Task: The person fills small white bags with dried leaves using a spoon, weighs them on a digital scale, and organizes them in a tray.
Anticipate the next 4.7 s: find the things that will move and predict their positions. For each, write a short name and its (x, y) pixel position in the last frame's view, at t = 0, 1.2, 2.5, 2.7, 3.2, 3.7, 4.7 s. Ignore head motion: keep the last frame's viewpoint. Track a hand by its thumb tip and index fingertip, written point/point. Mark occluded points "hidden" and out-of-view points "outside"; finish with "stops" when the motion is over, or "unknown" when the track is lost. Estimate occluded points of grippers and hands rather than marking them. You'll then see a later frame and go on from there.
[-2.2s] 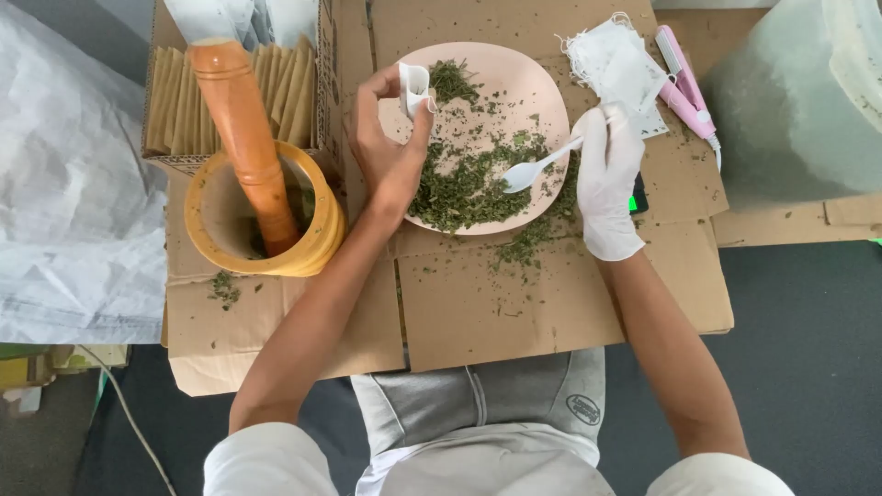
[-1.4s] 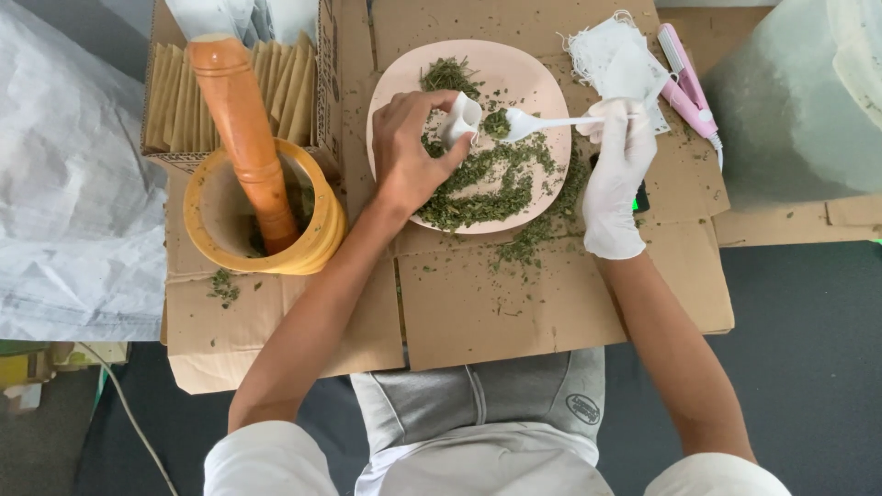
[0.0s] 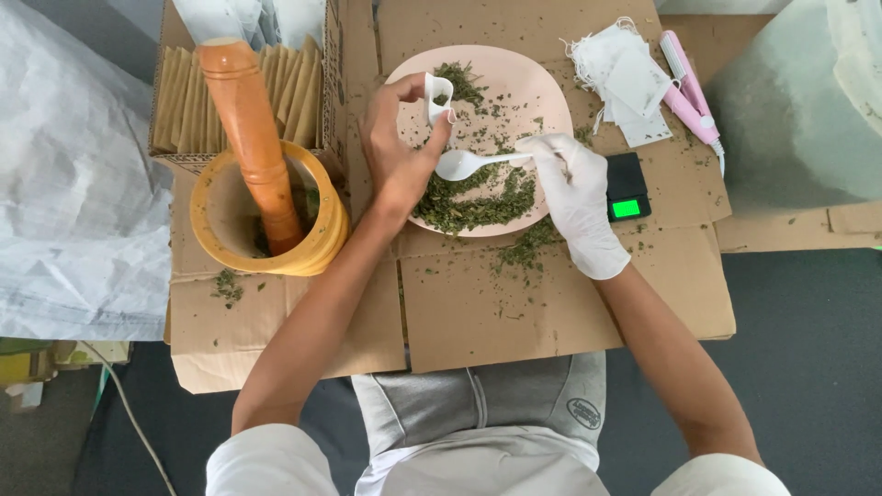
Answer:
white plastic spoon: (482, 161) (539, 134) (550, 117) (541, 119) (520, 115) (516, 138) (509, 178)
small white drawstring tea bag: (437, 99) (414, 87) (466, 130) (465, 132) (457, 113) (493, 141) (510, 148)
left hand: (443, 111)/(424, 80) (421, 101)/(397, 68) (478, 144)/(467, 107) (480, 146)/(467, 107) (465, 123)/(445, 90) (507, 155)/(490, 128) (497, 147)/(508, 134)
right hand: (535, 146)/(517, 145) (607, 114)/(582, 120) (625, 112)/(608, 119) (610, 123)/(596, 122) (574, 124)/(564, 114) (506, 160)/(524, 138) (524, 153)/(536, 146)

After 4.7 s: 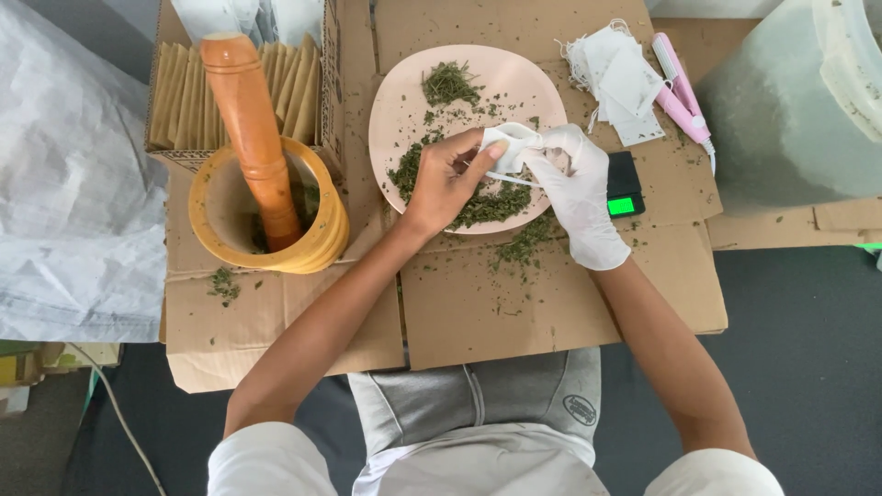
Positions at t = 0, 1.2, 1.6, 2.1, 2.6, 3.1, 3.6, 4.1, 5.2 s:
small white drawstring tea bag: (509, 147) (499, 162) (507, 161) (507, 161) (515, 151) (519, 147) (522, 144) (526, 147) (650, 170)
left hand: (495, 146)/(507, 133) (507, 154)/(498, 157) (507, 151)/(503, 159) (503, 151)/(498, 157) (518, 163)/(515, 165) (504, 163)/(502, 166) (510, 167)/(509, 157) (513, 165)/(508, 161) (631, 157)/(607, 167)
right hand: (522, 153)/(534, 145) (524, 154)/(548, 117) (528, 150)/(550, 114) (525, 147)/(540, 146) (528, 145)/(536, 126) (537, 144)/(544, 126) (537, 139)/(545, 124) (539, 142)/(547, 127) (687, 179)/(694, 156)

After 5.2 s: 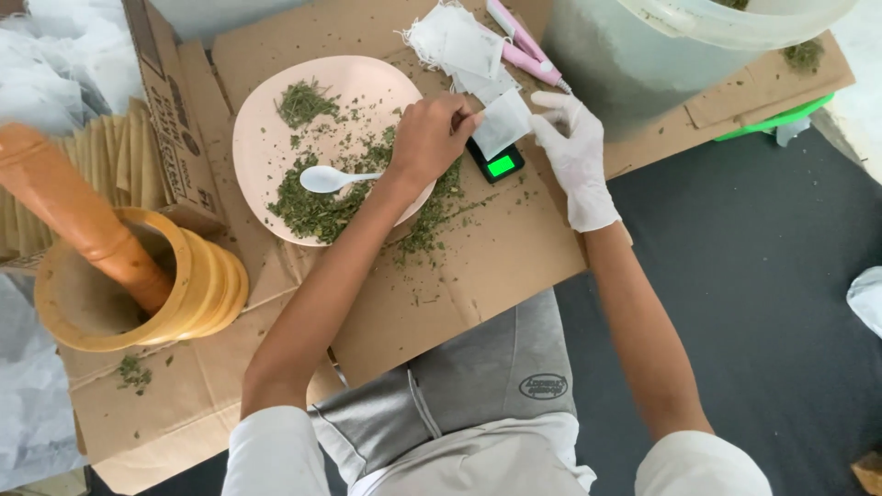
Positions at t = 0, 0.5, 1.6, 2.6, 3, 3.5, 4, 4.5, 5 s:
white plastic spoon: (346, 178) (346, 178) (346, 178) (346, 178) (346, 178) (306, 155) (316, 102) (317, 109) (295, 144)
small white drawstring tea bag: (500, 123) (493, 129) (493, 129) (354, 125) (300, 133) (269, 136) (297, 147) (294, 147) (297, 159)
left hand: (481, 116)/(462, 133) (458, 107)/(464, 110) (455, 103)/(458, 100) (331, 145)/(331, 112) (282, 126)/(293, 138) (254, 127)/(269, 124) (296, 145)/(301, 142) (296, 146)/(300, 146) (266, 128)/(292, 158)
right hand: (535, 120)/(534, 98) (552, 113)/(549, 98) (535, 118)/(530, 121) (383, 109)/(378, 105) (337, 148)/(345, 145) (350, 150)/(354, 146) (360, 103)/(357, 98) (360, 109)/(351, 104) (340, 142)/(334, 137)

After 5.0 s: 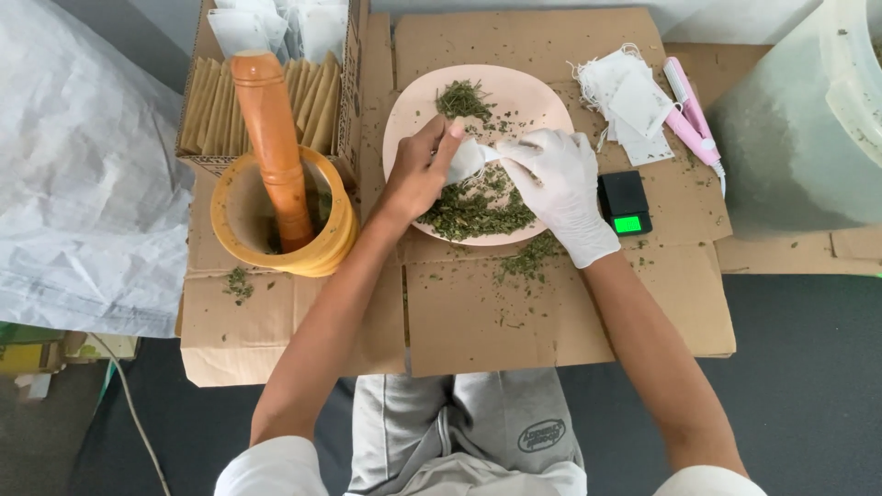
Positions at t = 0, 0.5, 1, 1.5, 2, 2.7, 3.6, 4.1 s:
white plastic spoon: (492, 153) (507, 142) (519, 138) (515, 142) (516, 143) (520, 142) (504, 156) (536, 121)
small white drawstring tea bag: (464, 158) (473, 127) (484, 130) (481, 134) (480, 140) (461, 125) (473, 110) (463, 118)
left hand: (456, 124)/(459, 156) (456, 120)/(460, 115) (462, 126)/(468, 124) (460, 124)/(467, 126) (462, 127)/(468, 131) (438, 109)/(448, 116) (447, 122)/(448, 114) (440, 112)/(433, 110)
right hand: (502, 154)/(499, 149) (512, 143)/(514, 138) (526, 136)/(525, 129) (518, 144)/(514, 138) (521, 145)/(515, 142) (531, 141)/(526, 139) (510, 156)/(509, 149) (549, 127)/(546, 119)

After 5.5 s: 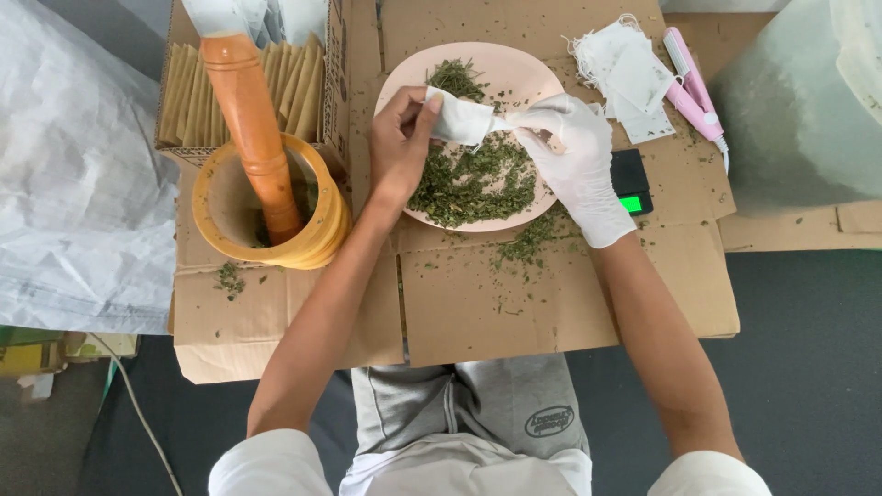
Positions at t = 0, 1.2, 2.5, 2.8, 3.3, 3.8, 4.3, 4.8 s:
white plastic spoon: (502, 123) (494, 154) hidden hidden hidden hidden hidden hidden
small white drawstring tea bag: (459, 118) (446, 72) (480, 134) (487, 128) (499, 128) (502, 134) (502, 136) (500, 142)
left hand: (436, 99)/(442, 101) (419, 93)/(416, 88) (512, 153)/(502, 167) (510, 154)/(505, 163) (498, 146)/(506, 142) (491, 138)/(504, 128) (488, 134)/(504, 135) (493, 136)/(501, 140)
right hand: (514, 125)/(512, 119) (494, 150)/(495, 134) (512, 132)/(511, 121) (508, 133)/(511, 126) (518, 135)/(525, 129) (525, 121)/(537, 106) (517, 123)/(534, 109) (508, 126)/(519, 112)

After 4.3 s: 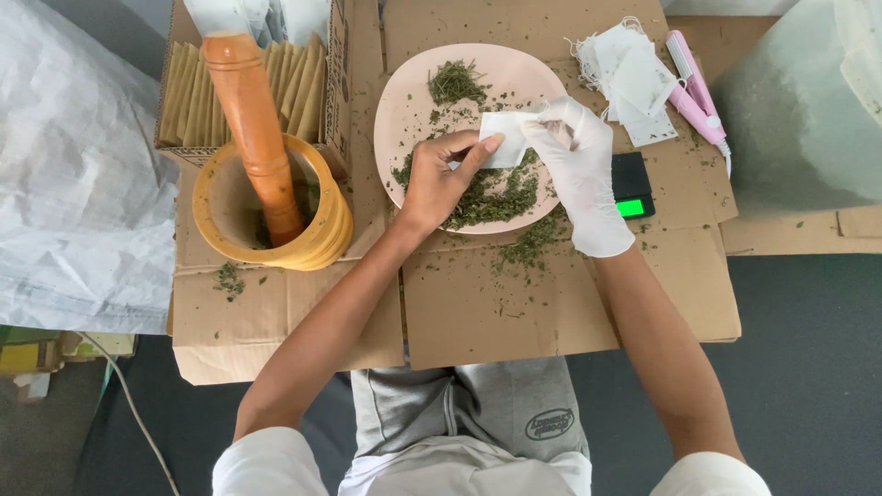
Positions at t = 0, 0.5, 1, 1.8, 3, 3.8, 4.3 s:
small white drawstring tea bag: (506, 139) (504, 146) (508, 138) (509, 131) (649, 166) stops
left hand: (493, 138)/(509, 138) (497, 139)/(506, 144) (498, 138)/(504, 141) (503, 153)/(517, 140) (632, 149)/(615, 152) (621, 136)/(610, 144) (620, 135)/(608, 145)
right hand: (521, 126)/(538, 112) (513, 129)/(523, 115) (528, 121)/(544, 112) (533, 130)/(553, 109) (676, 180)/(684, 163) (704, 178)/(709, 168) (704, 177)/(708, 169)

